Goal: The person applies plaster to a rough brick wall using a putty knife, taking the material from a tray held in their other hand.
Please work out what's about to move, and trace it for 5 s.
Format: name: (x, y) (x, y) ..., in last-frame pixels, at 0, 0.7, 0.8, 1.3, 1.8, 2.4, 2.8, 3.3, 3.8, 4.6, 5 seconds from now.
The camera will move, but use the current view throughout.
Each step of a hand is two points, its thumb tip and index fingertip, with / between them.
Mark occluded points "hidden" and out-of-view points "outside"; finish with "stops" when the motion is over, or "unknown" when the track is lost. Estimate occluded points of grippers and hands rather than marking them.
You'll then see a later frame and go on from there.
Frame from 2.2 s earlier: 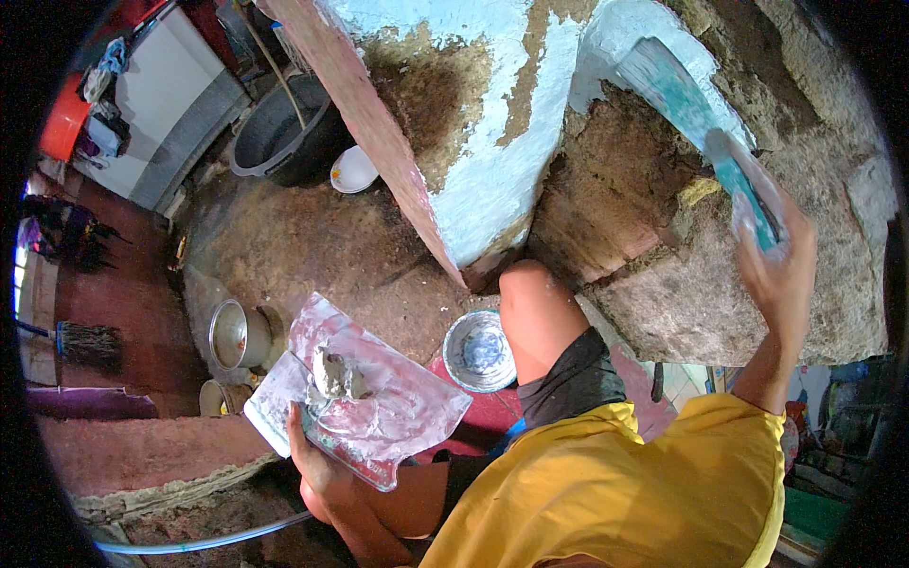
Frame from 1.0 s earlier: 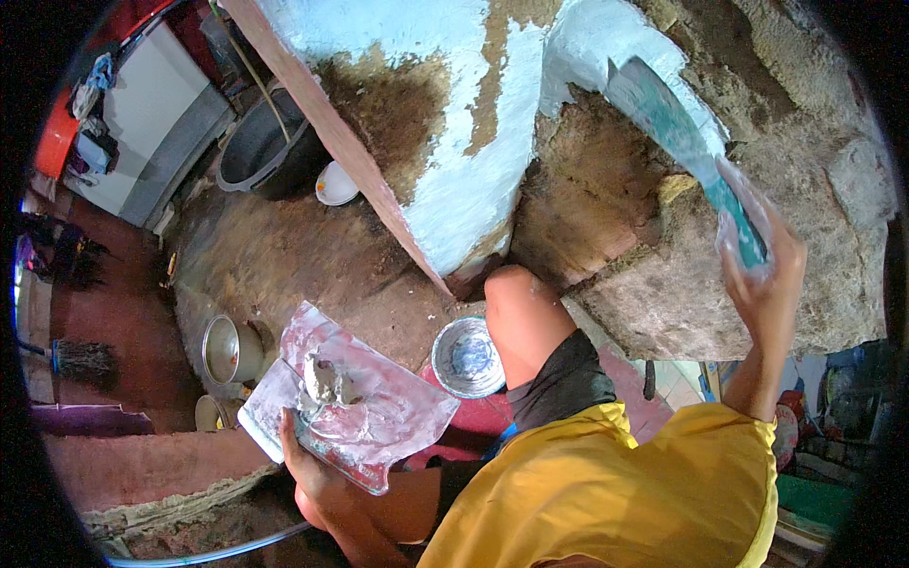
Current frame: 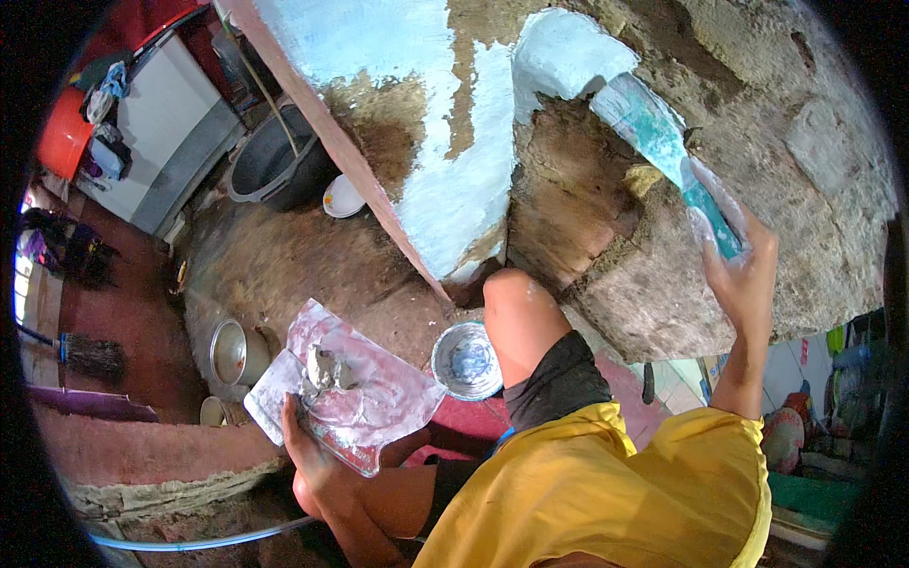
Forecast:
teal putty knife: (673, 160) (697, 181) (683, 173) (700, 171) (690, 151) (730, 209) (724, 201) (709, 169) (703, 157) (686, 145) (717, 173)
right hand: (700, 213)/(699, 166) (726, 236)/(724, 188) (725, 229)/(723, 183) (732, 227)/(729, 181) (727, 216)/(725, 170) (761, 267)/(759, 217) (759, 265)/(757, 218) (741, 231)/(742, 187) (739, 218)/(736, 172) (732, 206)/(727, 160) (751, 235)/(748, 187)

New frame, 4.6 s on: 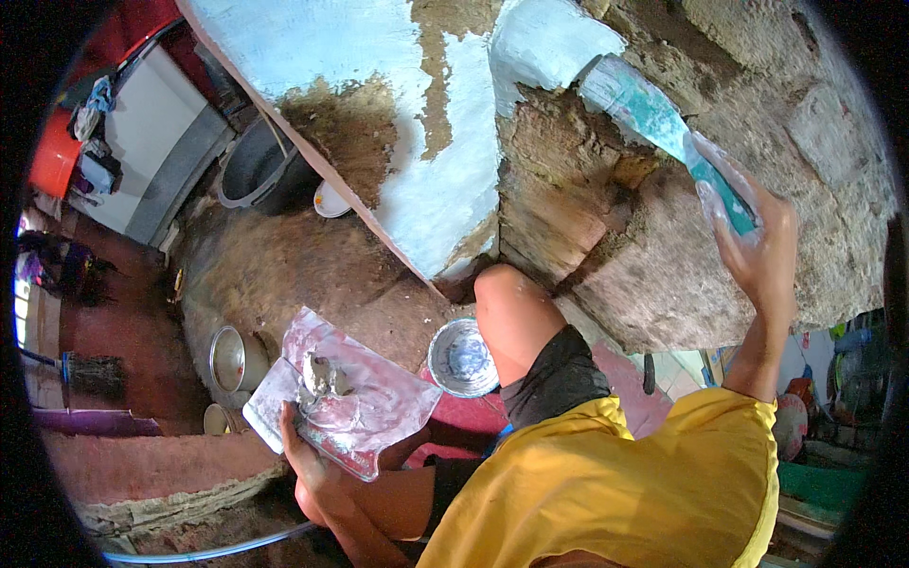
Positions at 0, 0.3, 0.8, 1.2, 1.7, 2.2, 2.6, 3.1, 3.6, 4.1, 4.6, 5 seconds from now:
teal putty knife: (676, 138) (709, 166) (688, 152) (664, 145) (692, 157) (734, 218) (709, 204) (577, 277) (444, 360) (460, 407) (448, 379) (465, 357)
red and white plaster tray: (341, 392) (343, 388) (342, 387) (338, 396) (342, 389) (341, 389) (338, 388) (344, 389) (343, 423) (348, 412) (395, 407) (409, 403)
left hand: (284, 406)/(306, 387) (283, 403)/(303, 385) (282, 402)/(304, 382) (280, 411)/(302, 393) (283, 402)/(305, 383) (282, 404)/(305, 384) (284, 404)/(303, 384) (280, 401)/(294, 378) (289, 439)/(299, 417) (334, 445)/(342, 413) (368, 439)/(379, 421) (360, 432)/(371, 407)
right hand: (725, 201)/(719, 153) (746, 229)/(742, 181) (727, 223)/(730, 180) (700, 208)/(698, 164) (727, 225)/(730, 186) (753, 279)/(759, 238) (730, 260)/(734, 221) (601, 326)/(583, 291) (484, 363)/(467, 348) (495, 408)/(475, 398) (484, 389)/(468, 376) (514, 366)/(493, 341)

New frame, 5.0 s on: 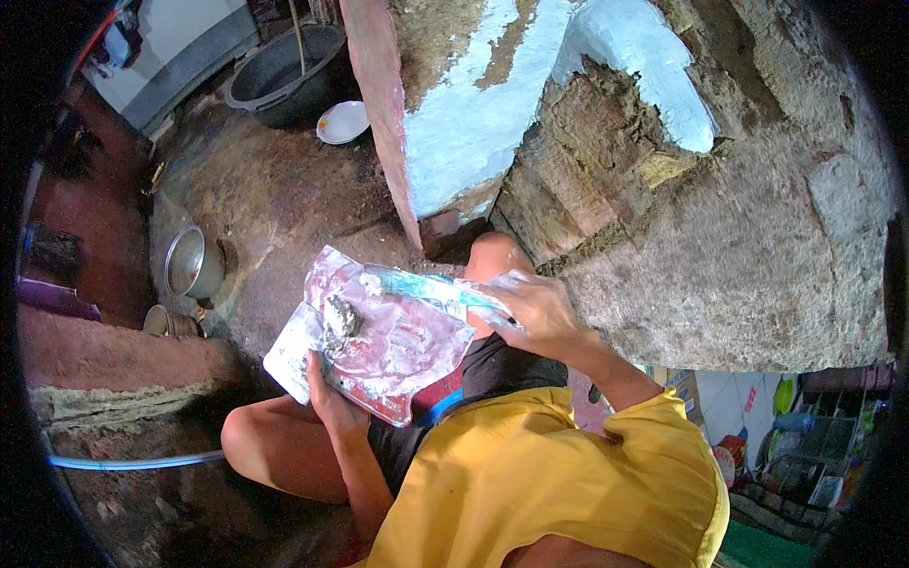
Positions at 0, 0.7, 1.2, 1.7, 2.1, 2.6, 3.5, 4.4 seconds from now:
teal putty knife: (443, 294) (489, 298) (495, 302) (491, 296) (491, 305) (476, 308) (449, 322) (475, 312)
red and white plaster tray: (369, 335) (389, 330) (383, 346) (369, 348) (346, 357) (339, 345) (350, 354) (353, 357)
left hand: (311, 354)/(328, 331) (323, 334)/(344, 317) (311, 344)/(326, 321) (300, 351)/(317, 330) (280, 364)/(298, 339) (292, 366)/(309, 340) (300, 355)/(321, 339) (289, 361)/(308, 341)
right hand: (490, 316)/(476, 284) (540, 317)/(516, 294) (558, 311)/(531, 306) (527, 318)/(513, 291) (532, 311)/(519, 293) (523, 327)/(505, 302) (523, 327)/(482, 318) (513, 313)/(501, 294)

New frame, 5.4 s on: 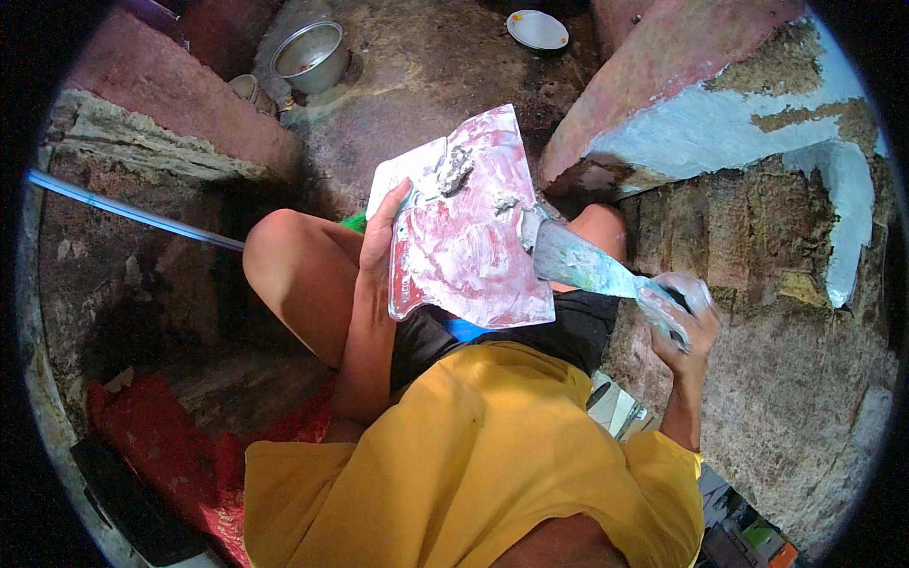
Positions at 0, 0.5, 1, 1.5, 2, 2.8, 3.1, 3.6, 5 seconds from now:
teal putty knife: (614, 278) (612, 270) (598, 257) (595, 247) (615, 257) (599, 251) (596, 227) (590, 248) (601, 256)
red and white plaster tray: (463, 223) (438, 180) (449, 191) (468, 213) (459, 210) (450, 193) (463, 210) (449, 206) (477, 218)
left hand: (406, 185)/(437, 178) (376, 176)/(402, 159) (391, 190)/(424, 176) (397, 179)/(431, 174) (392, 180)/(426, 169) (389, 187)/(420, 171) (397, 181)/(429, 174) (392, 178)/(423, 172) (411, 179)/(441, 175)
right hand: (655, 312)/(648, 292) (644, 307)/(640, 278) (623, 294)/(618, 268) (642, 291)/(636, 266) (663, 305)/(653, 276) (626, 288)/(620, 262) (627, 268)/(627, 241) (643, 292)/(627, 262) (642, 290)/(640, 269)

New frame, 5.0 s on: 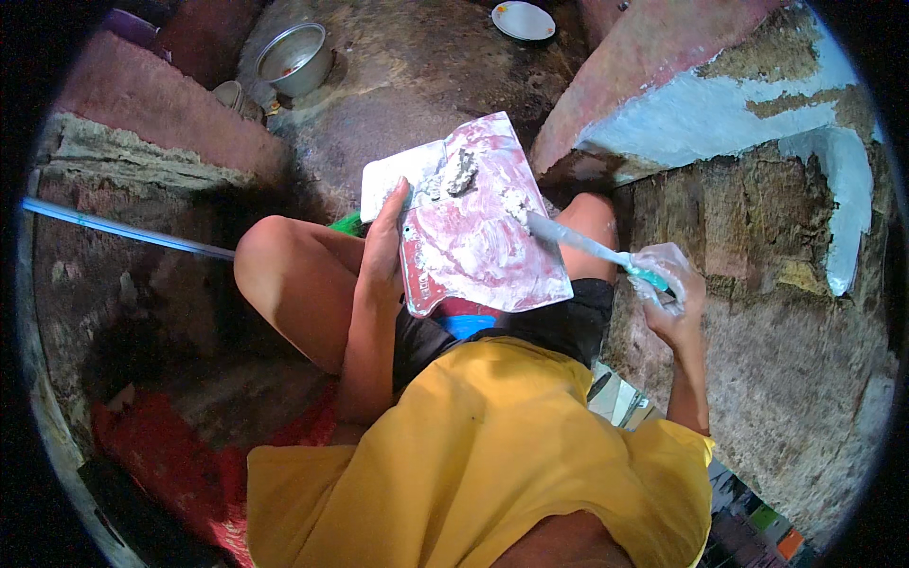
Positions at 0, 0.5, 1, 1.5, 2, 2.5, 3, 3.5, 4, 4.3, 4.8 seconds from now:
teal putty knife: (599, 251) (619, 258) (605, 255) (599, 238) (594, 254) (607, 267) (614, 266) (592, 262) (604, 262) (613, 270) (631, 249)
red and white plaster tray: (472, 217) (459, 215) (421, 179) (454, 202) (444, 212) (428, 218) (441, 199) (455, 216) (473, 223) stops
left hand: (403, 181)/(433, 174) (389, 184)/(421, 173) (354, 187)/(381, 161) (385, 187)/(417, 173) (375, 189)/(411, 180) (369, 205)/(395, 193) (378, 192)/(411, 178) (394, 196)/(432, 189) (403, 188)/(438, 179) (403, 190)/(437, 181) (409, 182)/(442, 172)
right hand: (642, 284)/(639, 263) (664, 290)/(656, 269) (639, 296)/(630, 269) (626, 275)/(622, 249) (642, 299)/(624, 265) (652, 309)/(638, 280) (654, 302)/(644, 275) (627, 296)/(620, 271) (648, 294)/(640, 271) (654, 301)/(647, 277) (658, 280)/(665, 260)

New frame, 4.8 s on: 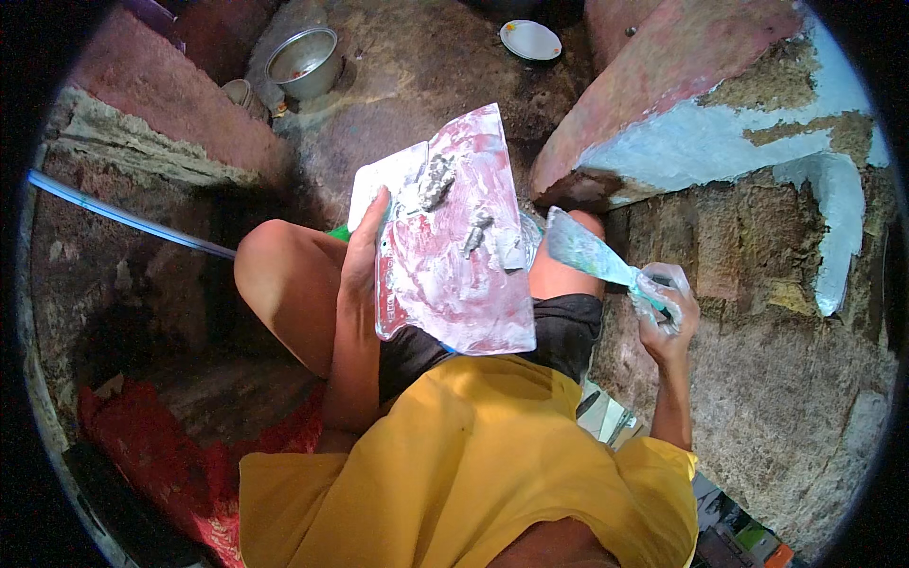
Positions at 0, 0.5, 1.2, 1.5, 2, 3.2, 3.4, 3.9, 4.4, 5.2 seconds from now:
teal putty knife: (611, 267) (585, 263) (607, 274) (584, 277) (586, 268) (826, 324) (825, 319) (815, 314) (816, 327) (815, 306)
red and white plaster tray: (447, 234) (443, 212) (415, 192) (423, 186) (445, 219) (616, 285) (617, 285) (611, 285) stops
left hand: (387, 190)/(422, 181) (368, 184)/(410, 175) (353, 194)/(383, 178) (363, 195)/(399, 177) (383, 199)/(416, 190) (577, 245)/(594, 253) (579, 245)/(597, 253) (577, 249)/(595, 265) stops
right hand: (638, 300)/(645, 281) (614, 295)/(622, 271) (627, 313)/(627, 287) (610, 312)/(610, 288) (607, 309)/(612, 281) (811, 389)/(829, 368) (810, 385)/(827, 363) (799, 375)/(817, 354) (789, 392)/(810, 374) (799, 367)/(816, 349)

